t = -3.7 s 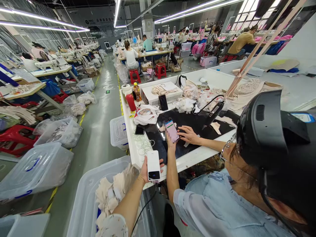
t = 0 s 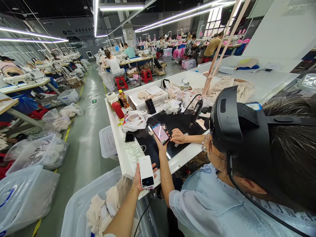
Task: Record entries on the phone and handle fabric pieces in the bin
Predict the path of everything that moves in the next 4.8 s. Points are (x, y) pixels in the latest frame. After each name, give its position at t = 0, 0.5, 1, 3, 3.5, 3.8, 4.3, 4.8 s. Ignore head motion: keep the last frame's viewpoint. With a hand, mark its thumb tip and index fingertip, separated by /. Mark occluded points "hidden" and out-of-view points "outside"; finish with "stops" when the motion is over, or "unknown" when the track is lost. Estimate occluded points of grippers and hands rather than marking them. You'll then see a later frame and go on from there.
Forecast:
white power bank: (146, 172) (146, 172) (145, 198) (143, 199) (144, 194) (144, 194) (143, 204) (143, 198)
left hand: (140, 163)/(149, 161) (139, 164)/(150, 162) (137, 182)/(153, 182) (137, 184)/(151, 187) (138, 179)/(149, 180) (138, 179)/(149, 180) (137, 188)/(150, 189) (137, 183)/(147, 182)

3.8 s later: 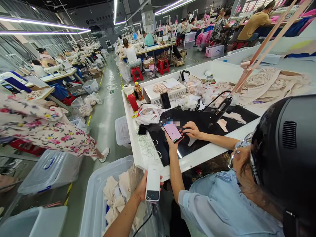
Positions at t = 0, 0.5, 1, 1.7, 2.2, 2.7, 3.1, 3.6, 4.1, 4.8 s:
white power bank: (153, 184) (152, 193) (152, 188) (152, 186) (151, 188) (150, 188) (145, 203) (128, 214) (120, 224) outside
black smartphone: (172, 131) (172, 131) (172, 131) (172, 131) (172, 131) (172, 131) (172, 131) (172, 131) (172, 131) (170, 140)
left hand: (148, 171)/(159, 173) (147, 178)/(159, 181) (147, 174)/(157, 174) (147, 174)/(156, 172) (145, 175)/(157, 176) (144, 176)/(156, 177) (139, 189)/(151, 186) (118, 206)/(129, 195) (108, 217)/(122, 202) outside

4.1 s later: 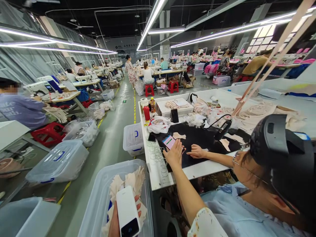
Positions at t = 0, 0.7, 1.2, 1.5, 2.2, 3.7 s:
white power bank: (127, 211) outside outside outside hidden hidden
black smartphone: (170, 143) (173, 151) (122, 213) outside outside outside
bundle of beige fabric pieces: (134, 180) (134, 180) (134, 180) (134, 180) (134, 180) (134, 197)
left hand: (120, 201)/(130, 194) (95, 235)/(114, 219) (102, 235)/(123, 223) outside/(115, 236) outside outside
right hand: (165, 150)/(178, 140) (168, 154)/(180, 142) (114, 228)/(126, 199) outside/(121, 208) outside (129, 195)/(146, 184)

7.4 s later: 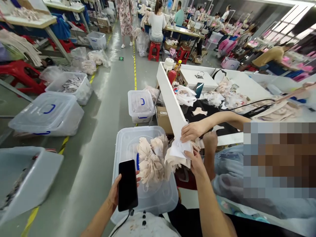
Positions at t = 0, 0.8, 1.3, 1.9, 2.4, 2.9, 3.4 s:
black smartphone: (127, 185) (128, 185) (126, 186) (122, 191) (122, 193) (130, 176) (139, 164)
bundle of beige fabric pieces: (180, 155) (183, 151) (187, 158) (161, 164) (152, 170) (156, 169) (157, 166)
left hand: (121, 175)/(134, 171) (121, 172)/(133, 169) (119, 174)/(132, 170) (114, 179)/(128, 173) (116, 182)/(129, 177) (127, 167)/(138, 166) (137, 157)/(144, 160)
right hand: (183, 151)/(184, 147) (188, 172)/(187, 171) (199, 160)/(196, 157) (187, 161)/(184, 160) (170, 159)/(167, 161) (163, 155)/(163, 157) (163, 154)/(160, 156)

